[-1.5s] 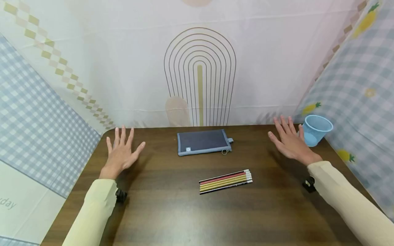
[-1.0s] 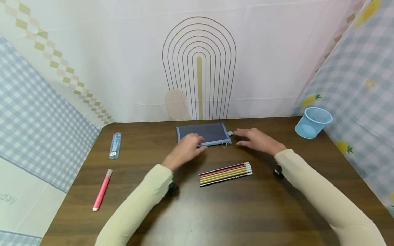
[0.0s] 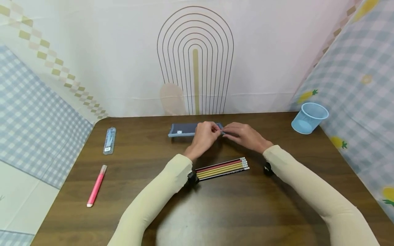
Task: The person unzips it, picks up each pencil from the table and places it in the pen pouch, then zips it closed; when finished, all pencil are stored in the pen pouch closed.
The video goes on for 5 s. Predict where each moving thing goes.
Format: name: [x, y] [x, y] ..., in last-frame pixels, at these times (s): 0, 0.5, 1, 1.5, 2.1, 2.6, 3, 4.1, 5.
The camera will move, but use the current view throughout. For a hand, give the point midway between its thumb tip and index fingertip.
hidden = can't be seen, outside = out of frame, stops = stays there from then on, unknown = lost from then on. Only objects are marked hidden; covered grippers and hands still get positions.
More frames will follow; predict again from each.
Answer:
blue mesh zipper pen pouch: [196, 130] [202, 130] [215, 129] [215, 130] [213, 133] [212, 133] [210, 132] stops
black pencil: [220, 164] [220, 164] [220, 164] [220, 164] [220, 164] [220, 164] [218, 163] [211, 138] [210, 134]
left hand: [221, 131] [206, 131] [182, 132] [191, 133] stops
right hand: [225, 134] [232, 132] [247, 131] [245, 132] [236, 132] [223, 161] [222, 162] [213, 138] [211, 133]

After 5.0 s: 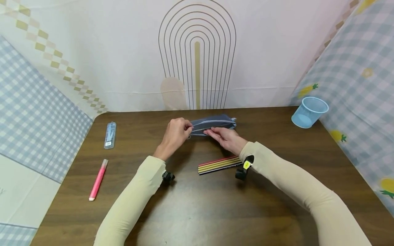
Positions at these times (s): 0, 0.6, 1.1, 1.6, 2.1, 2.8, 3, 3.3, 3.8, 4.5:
red pencil: [222, 160] [222, 160] [222, 160] [212, 151] [217, 142] [213, 131] [212, 130] [213, 131] [214, 130] hidden
right hand: [212, 128] [219, 154] [224, 159] [217, 151] [220, 137] [217, 129] [216, 128] [216, 129] [218, 130] [214, 132]

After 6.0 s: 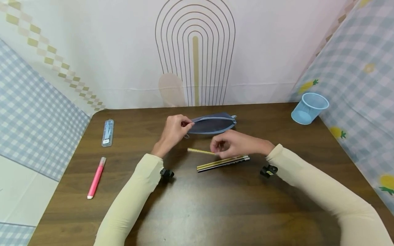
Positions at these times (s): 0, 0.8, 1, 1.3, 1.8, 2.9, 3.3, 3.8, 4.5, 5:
yellow pencil: [211, 153] [213, 131] [211, 129] [211, 126] [210, 126] hidden hidden hidden hidden hidden
yellow pencil: [222, 161] [222, 161] [222, 161] [222, 161] [222, 161] [220, 162] [217, 156] [209, 147] [211, 128] [210, 128]
right hand: [217, 155] [216, 129] [215, 127] [213, 125] [211, 126] [224, 160] [219, 156] [212, 143] [213, 127] [212, 128]

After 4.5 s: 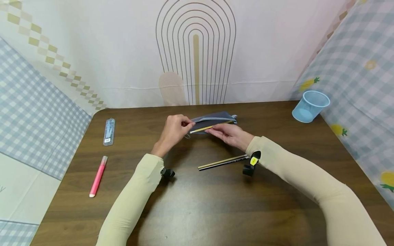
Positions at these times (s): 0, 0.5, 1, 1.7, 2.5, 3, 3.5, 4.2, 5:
yellow pencil: [223, 161] [223, 161] [223, 161] [223, 161] [223, 162] [213, 149] [211, 131] hidden hidden
right hand: [214, 125] [213, 126] [213, 128] [226, 157] [227, 159] [216, 152] [212, 130] [211, 131] [230, 165]

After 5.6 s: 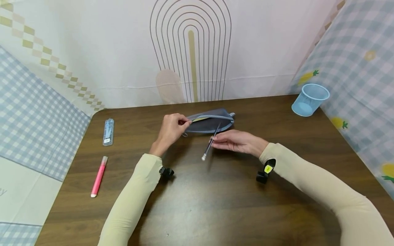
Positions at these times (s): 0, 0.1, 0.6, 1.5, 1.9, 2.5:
black pencil: [211, 142] [214, 133] [210, 125] hidden hidden hidden
left hand: [192, 122] [192, 122] [192, 123] [193, 125] [187, 130] [187, 133]
right hand: [215, 138] [216, 132] [212, 124] [211, 128] [208, 140] [205, 147]

